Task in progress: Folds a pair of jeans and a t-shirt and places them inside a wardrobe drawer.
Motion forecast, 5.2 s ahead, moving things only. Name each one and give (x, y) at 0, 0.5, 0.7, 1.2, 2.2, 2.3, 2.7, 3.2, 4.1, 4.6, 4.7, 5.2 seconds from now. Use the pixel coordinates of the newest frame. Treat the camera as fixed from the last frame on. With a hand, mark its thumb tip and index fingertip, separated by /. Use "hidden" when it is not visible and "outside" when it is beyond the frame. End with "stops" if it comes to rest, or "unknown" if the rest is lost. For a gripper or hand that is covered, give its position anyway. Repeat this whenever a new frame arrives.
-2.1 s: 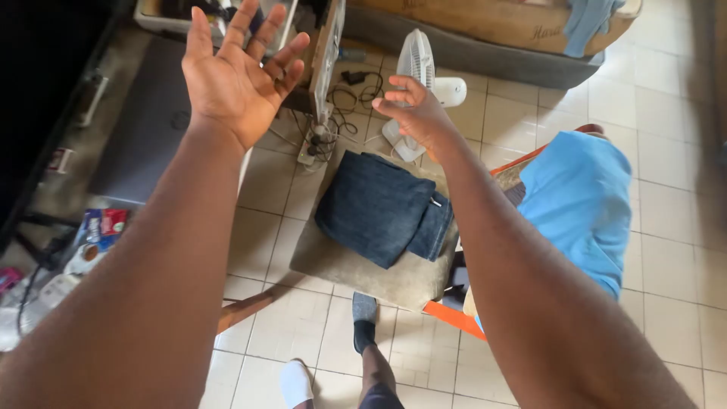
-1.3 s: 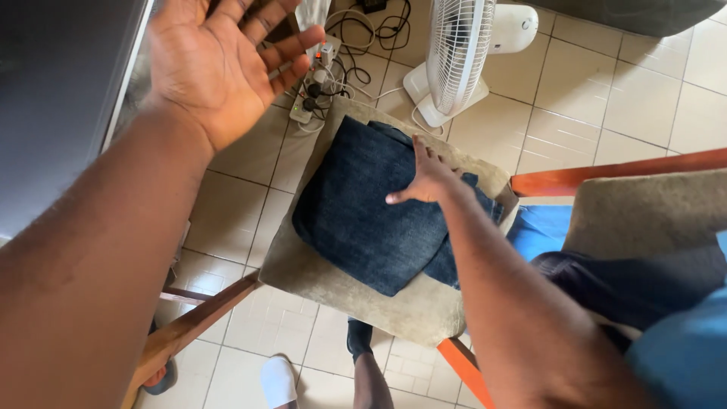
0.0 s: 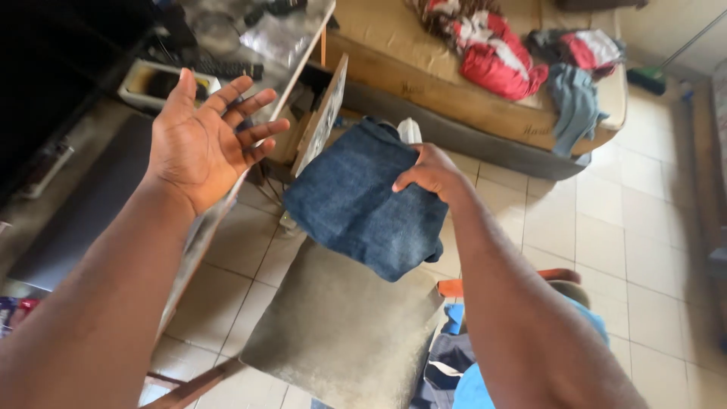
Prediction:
folded blue jeans: (366, 199) (330, 83) (133, 86) hidden hidden hidden hidden hidden hidden hidden hidden hidden
left hand: (184, 68)/(253, 80) outside unknown
right hand: (397, 188)/(399, 155) (437, 71)/outside (396, 25)/outside unknown

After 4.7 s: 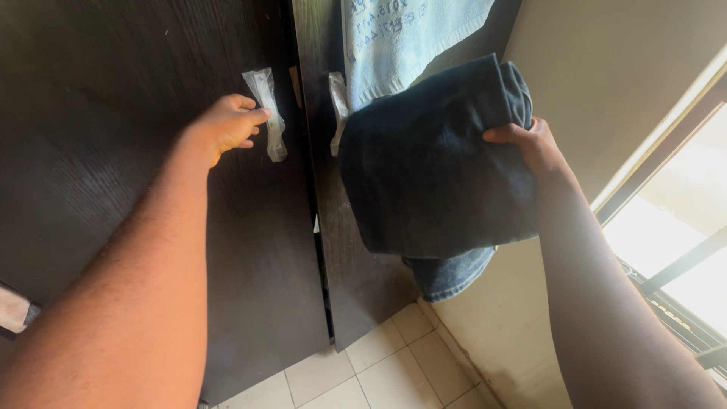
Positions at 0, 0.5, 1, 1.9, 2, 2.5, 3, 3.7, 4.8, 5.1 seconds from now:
folded blue jeans: (437, 168) (438, 158) (406, 159) (253, 224) (230, 232) (211, 264) (148, 312) (147, 204) (103, 102) (93, 84)
dark wooden wardrobe door: (148, 170) (165, 166) (138, 194) (102, 278) (71, 292) (3, 282) outside stops
left hand: (269, 112)/(252, 105) (282, 124)/(257, 105) (261, 146)/(230, 125) outside outside outside outside (49, 249)/(38, 250) (12, 126)/(62, 140) outside/(24, 106)
right hand: (493, 136)/(490, 121) (490, 130)/(490, 117) (458, 127)/(455, 115) (268, 177)/(274, 160) (247, 183)/(259, 165) (214, 220)/(236, 201) (148, 262)/(173, 234) (173, 154)/(186, 148) (116, 46)/(122, 53) (135, 50)/(152, 64)

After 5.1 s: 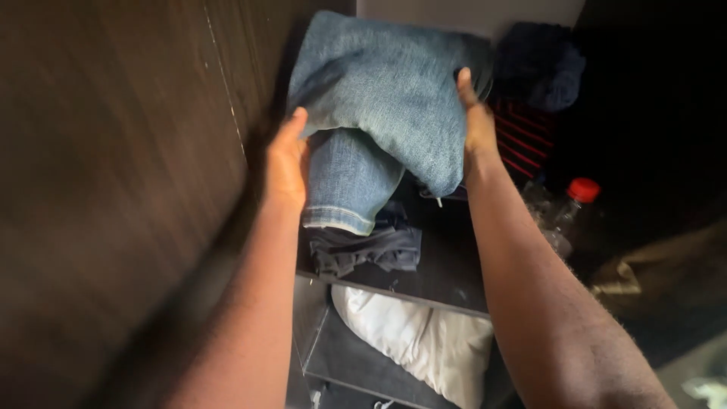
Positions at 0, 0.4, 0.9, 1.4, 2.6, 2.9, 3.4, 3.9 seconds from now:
folded blue jeans: (384, 108) (368, 178) (368, 176) (384, 160) (368, 154) (363, 149) stops
crumpled grey garment: (366, 250) (366, 250) (366, 250) (366, 250) (378, 223) (373, 218) (375, 217) hidden
left hand: (301, 118)/(307, 114) (337, 194)/(302, 167) (340, 190)/(324, 171) (371, 179)/(363, 191) (367, 178)/(347, 183) (363, 176)/(343, 178) (364, 172)/(345, 173) (361, 185)/(345, 172)
right hand: (455, 77)/(443, 87) (397, 179)/(408, 166) (400, 178)/(401, 167) (367, 197)/(369, 190) (362, 188)/(369, 176) (359, 185)/(361, 170) (360, 181)/(359, 167) (358, 195)/(358, 170)

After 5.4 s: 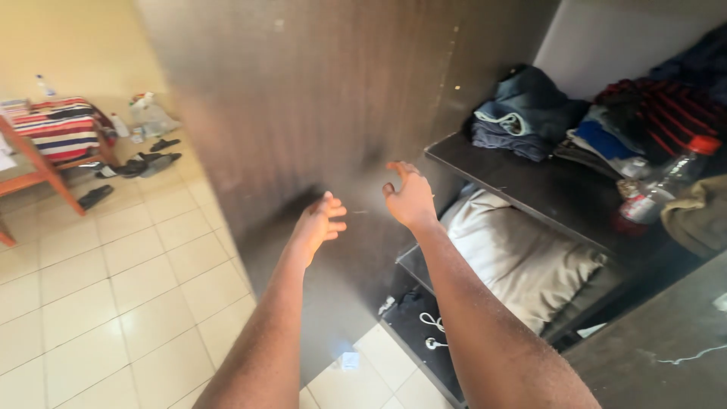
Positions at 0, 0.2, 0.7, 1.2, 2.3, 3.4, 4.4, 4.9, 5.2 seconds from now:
dark wooden wardrobe door: (312, 153) (312, 153) (312, 153) (303, 205) (345, 292) (524, 282) (464, 266) (464, 266) hidden
left hand: (325, 192)/(335, 198) (301, 213)/(316, 227) (211, 226)/(232, 242) (105, 206)/(166, 211) (270, 186)/(329, 196) (364, 241)/(381, 249) (91, 301)/(132, 301) outside outside
right hand: (387, 187)/(389, 166) (356, 173)/(360, 150) (201, 155)/(164, 103) (240, 187)/(245, 168) (338, 245)/(340, 232) (590, 272)/(693, 279) (248, 267)/(255, 244) (28, 320)/(35, 302) outside

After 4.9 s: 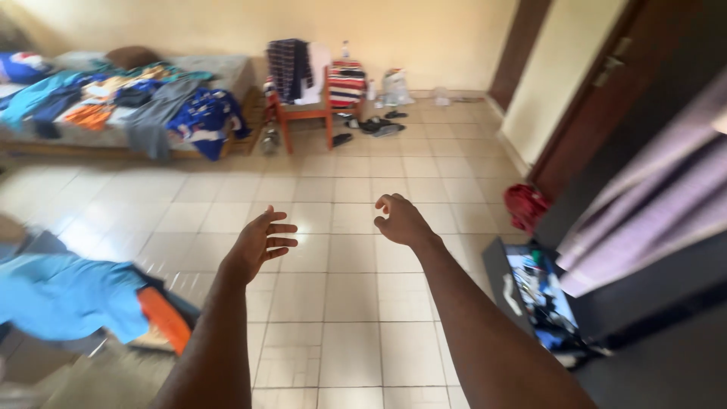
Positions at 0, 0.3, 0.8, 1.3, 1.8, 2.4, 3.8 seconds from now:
light blue printed t-shirt: (68, 295) (68, 295) (68, 295) (101, 258) (116, 269) (122, 200) (209, 118)
left hand: (272, 207)/(287, 217) (156, 239)/(183, 245) outside/(23, 298) outside/(33, 330) outside/(31, 326) (87, 238)/(61, 238) (191, 64)/(183, 71)
right hand: (379, 220)/(381, 208) (286, 219)/(284, 208) (167, 261)/(149, 254) (185, 276)/(151, 272) (174, 267)/(168, 272) (84, 140)/(96, 140) (190, 64)/(187, 64)

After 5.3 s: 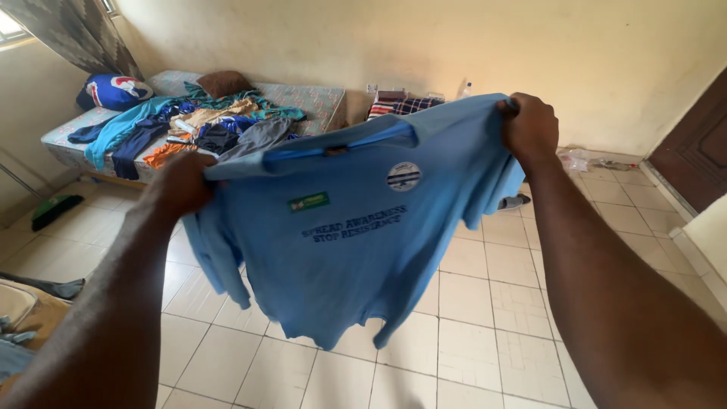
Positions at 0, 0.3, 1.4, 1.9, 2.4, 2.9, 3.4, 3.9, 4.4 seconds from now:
light blue printed t-shirt: (352, 227) (350, 208) (372, 171) (373, 174) (366, 162) (359, 165) (338, 151) (344, 160) (371, 165)
left hand: (222, 186)/(220, 170) (171, 141)/(170, 140) (242, 114)/(250, 126) (302, 99)/(303, 115) (263, 106)/(272, 110) (342, 98)/(344, 110) (341, 98)/(346, 99) (343, 110)/(344, 108) (357, 152)/(360, 144)
right hand: (501, 100)/(506, 116) (480, 97)/(493, 114) (517, 91)/(511, 97) (483, 85)/(483, 92) (502, 103)/(494, 108) (362, 86)/(363, 97) (336, 113)/(341, 104) (354, 99)/(349, 96) (399, 93)/(382, 91)

